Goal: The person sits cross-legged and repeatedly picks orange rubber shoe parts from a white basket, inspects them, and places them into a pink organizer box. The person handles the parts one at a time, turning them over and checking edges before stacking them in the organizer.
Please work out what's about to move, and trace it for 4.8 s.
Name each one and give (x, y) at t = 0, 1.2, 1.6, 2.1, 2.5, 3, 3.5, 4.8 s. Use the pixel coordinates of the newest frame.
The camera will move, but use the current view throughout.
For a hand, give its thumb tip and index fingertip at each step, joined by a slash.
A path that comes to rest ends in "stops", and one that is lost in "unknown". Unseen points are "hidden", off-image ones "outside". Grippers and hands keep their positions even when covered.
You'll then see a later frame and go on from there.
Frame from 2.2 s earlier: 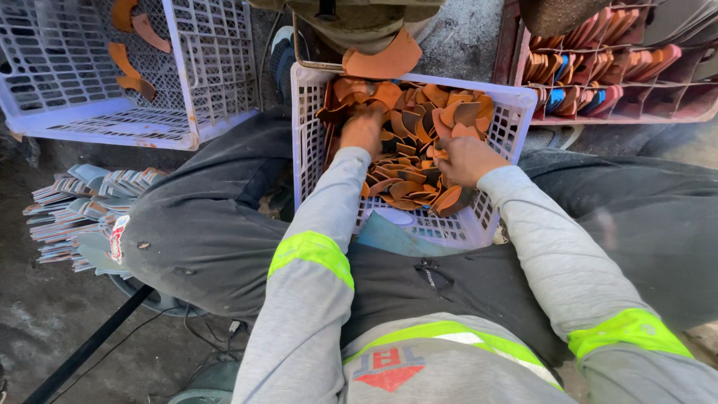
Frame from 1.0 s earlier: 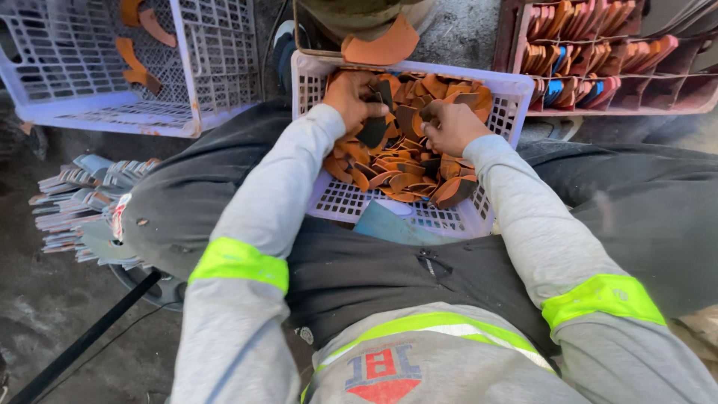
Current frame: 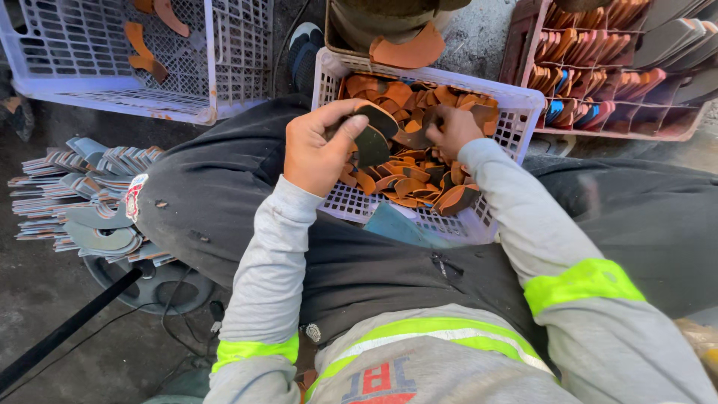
curved orange and black rubber pieces: (372, 132) (390, 154) (390, 149) (393, 147) (388, 150) (385, 149) (382, 137) hidden
curved black-faced orange rubber piece: (415, 137) (405, 133) (407, 123) (415, 120) (423, 119) (415, 120) (436, 102) hidden
left hand: (363, 120)/(369, 104) (385, 101)/(408, 90) (397, 101)/(407, 86) (396, 95)/(407, 82) (400, 96)/(410, 79) (383, 89)/(395, 85) (385, 111)/(388, 97) (403, 136)/(398, 106)
right hand: (427, 127)/(432, 119) (422, 156)/(422, 142) (407, 160)/(411, 132) (423, 150)/(422, 120) (440, 137)/(429, 116) (425, 151)/(423, 126) (446, 130)/(448, 107) (433, 119)/(420, 104)

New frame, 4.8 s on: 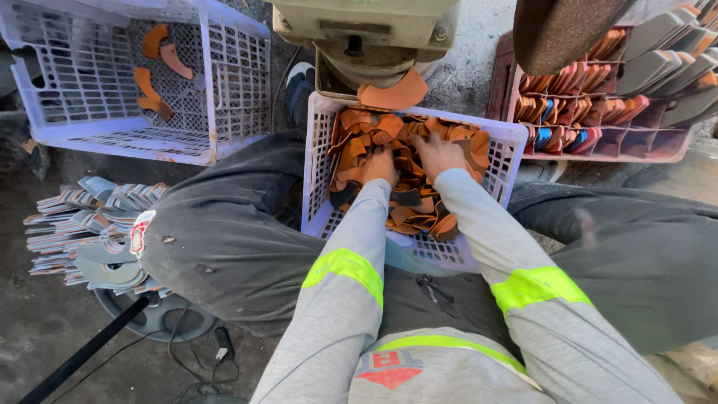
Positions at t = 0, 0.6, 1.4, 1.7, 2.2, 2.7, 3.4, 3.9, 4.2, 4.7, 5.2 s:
curved orange rubber piece: hidden hidden (191, 354) (243, 394) (399, 118) (427, 169) (400, 124) (382, 119) (387, 127) (391, 129) (395, 130)
left hand: (398, 162)/(392, 134) (391, 141)/(387, 131) (190, 365)/(195, 332) (244, 396)/(250, 378) (386, 121)/(401, 117) (425, 168)/(432, 167) (397, 122)/(390, 91) (385, 114)/(380, 89) (380, 127)/(392, 118) (369, 112)/(375, 110) (411, 137)/(411, 124)
right hand: (426, 146)/(413, 133) (442, 138)/(439, 129) (406, 148)/(408, 142) (403, 156)/(419, 150) (409, 145)/(413, 129) (445, 164)/(445, 149) (420, 155)/(414, 108) (416, 152)/(411, 142) (408, 160)/(390, 148) (411, 155)/(413, 137) (430, 176)/(438, 143)

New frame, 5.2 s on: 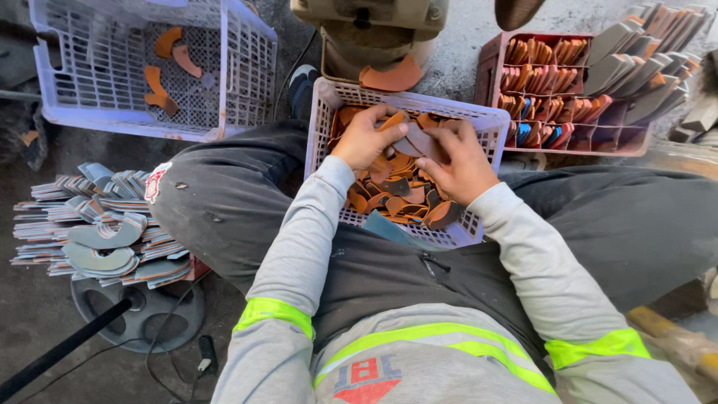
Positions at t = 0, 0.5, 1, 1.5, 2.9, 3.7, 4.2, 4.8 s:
curved orange rubber piece: (392, 123) (397, 130) (389, 119) (375, 110) (389, 112) (428, 147) (420, 143) (412, 151)
curved brown and orange rubber piece: (422, 141) (436, 119) (415, 130) (408, 131) (414, 127) (446, 145) (667, 112) (594, 133)
left hand: (406, 128)/(406, 119) (413, 130)/(409, 120) (408, 112)/(404, 110) (397, 101)/(392, 97) (410, 114)/(410, 99) (435, 158)/(439, 132) (439, 161)/(436, 132) (429, 168)/(426, 142)
right hand: (424, 162)/(431, 131) (438, 123)/(416, 130) (421, 143)/(415, 109) (411, 151)/(406, 115) (421, 163)/(419, 123) (439, 147)/(448, 141) (666, 100)/(670, 105) (590, 129)/(604, 123)

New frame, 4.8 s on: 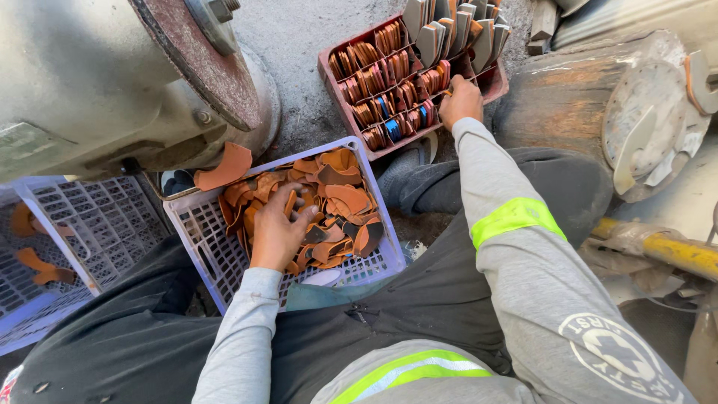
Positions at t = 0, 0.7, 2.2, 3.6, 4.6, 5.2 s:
curved orange rubber piece: (291, 203) (269, 200) (193, 213) hidden hidden hidden
curved orange rubber shoe part: hidden hidden hidden (325, 181) (284, 180) (275, 194)
curved orange rubber piece: hidden hidden hidden hidden (283, 205) (245, 203)
left hand: (315, 210)/(300, 187) (291, 201)/(275, 179) (208, 208)/(197, 203) (265, 211)/(257, 199) (281, 196)/(295, 195) (266, 197)/(251, 174)
right hand: (441, 90)/(449, 79) (422, 97)/(435, 100) (284, 199)/(277, 197) (338, 180)/(334, 172) (296, 199)/(291, 183) (292, 218)/(289, 197)

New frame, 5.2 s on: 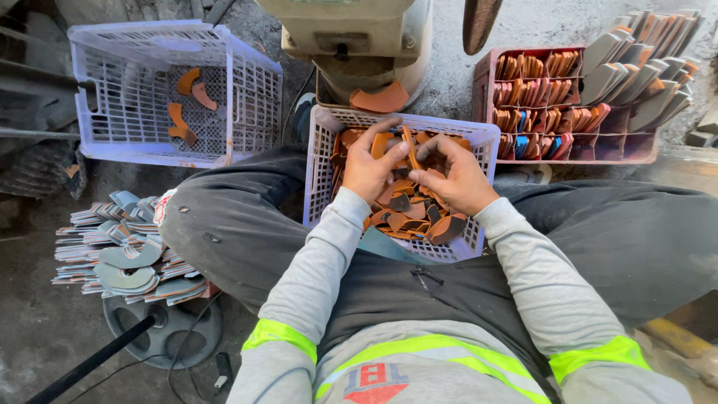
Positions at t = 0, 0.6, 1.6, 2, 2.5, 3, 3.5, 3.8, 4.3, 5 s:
curved orange rubber shoe part: (411, 149) (405, 155) (435, 156) (556, 121) (599, 143) (581, 154) hidden hidden hidden hidden
curved orange rubber piece: (381, 145) (373, 138) (412, 162) (431, 169) (422, 178) (421, 187) (415, 177) (355, 119) hidden hidden
left hand: (404, 147)/(399, 124) (390, 134)/(395, 124) (429, 161)/(425, 152) (458, 173)/(453, 159) (445, 183)/(441, 175) (441, 199)/(438, 188) (433, 180)/(431, 177) (364, 108)/(376, 113) (366, 145)/(357, 151) (378, 195)/(374, 183)
right hand: (413, 176)/(419, 159) (410, 186)/(414, 157) (430, 170)/(440, 159) (559, 129)/(564, 125) (599, 139)/(612, 139) (576, 155)/(586, 151) (572, 147)/(582, 149) (611, 102)/(612, 92) (405, 215)/(401, 199) (415, 202)/(419, 197)

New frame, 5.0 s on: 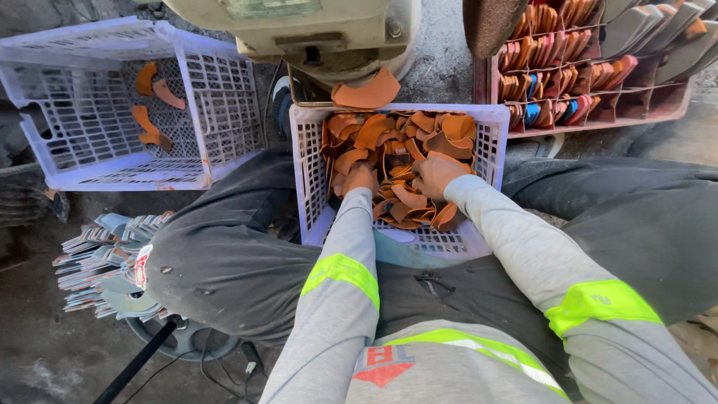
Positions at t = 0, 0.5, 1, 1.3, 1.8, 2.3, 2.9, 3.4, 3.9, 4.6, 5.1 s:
curved orange rubber piece with brown back: hidden hidden hidden hidden hidden (423, 160) (438, 163) (414, 142) (394, 158) (398, 152) (447, 109)
orange crescent rubber piece: hidden hidden hidden hidden hidden (403, 141) (412, 163) (404, 148) (385, 149) (390, 143) (401, 124)
left hand: (374, 178)/(369, 164) (402, 148)/(398, 146) (383, 129)/(373, 107) (374, 135)/(362, 111) (380, 149)/(373, 150) (407, 154)/(400, 153) (414, 166)/(406, 147) (405, 154)/(402, 137) (376, 132)/(382, 109) (375, 129)/(388, 101) (366, 116)/(374, 108)
right hand: (415, 181)/(418, 174) (410, 173)/(415, 156) (424, 189)/(421, 174) (406, 128)/(402, 120) (413, 141)/(403, 129) (424, 149)/(427, 127) (435, 138)/(436, 119) (422, 164)/(424, 124) (402, 192)/(399, 160) (403, 195)/(402, 154) (460, 125)/(460, 124)

